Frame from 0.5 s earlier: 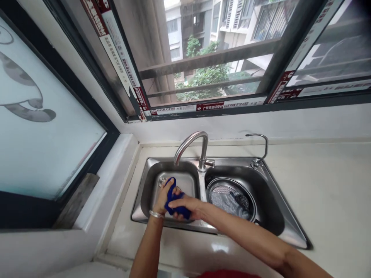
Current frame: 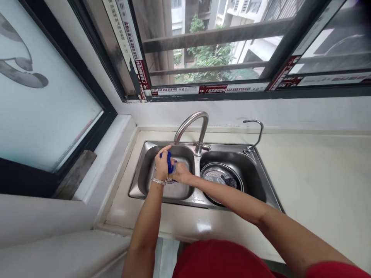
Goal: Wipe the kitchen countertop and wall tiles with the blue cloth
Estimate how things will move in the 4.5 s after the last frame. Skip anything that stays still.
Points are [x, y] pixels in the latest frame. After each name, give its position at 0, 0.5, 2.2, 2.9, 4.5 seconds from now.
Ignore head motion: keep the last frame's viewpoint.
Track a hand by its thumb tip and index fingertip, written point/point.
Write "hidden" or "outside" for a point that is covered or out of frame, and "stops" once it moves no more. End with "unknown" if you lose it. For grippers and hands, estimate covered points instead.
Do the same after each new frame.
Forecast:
blue cloth: [169, 162] [171, 170] [175, 169] [170, 172] [309, 216]
left hand: [167, 148]/[170, 146] [161, 154]/[163, 151] [179, 160]/[177, 160] [167, 165]/[165, 164] unknown

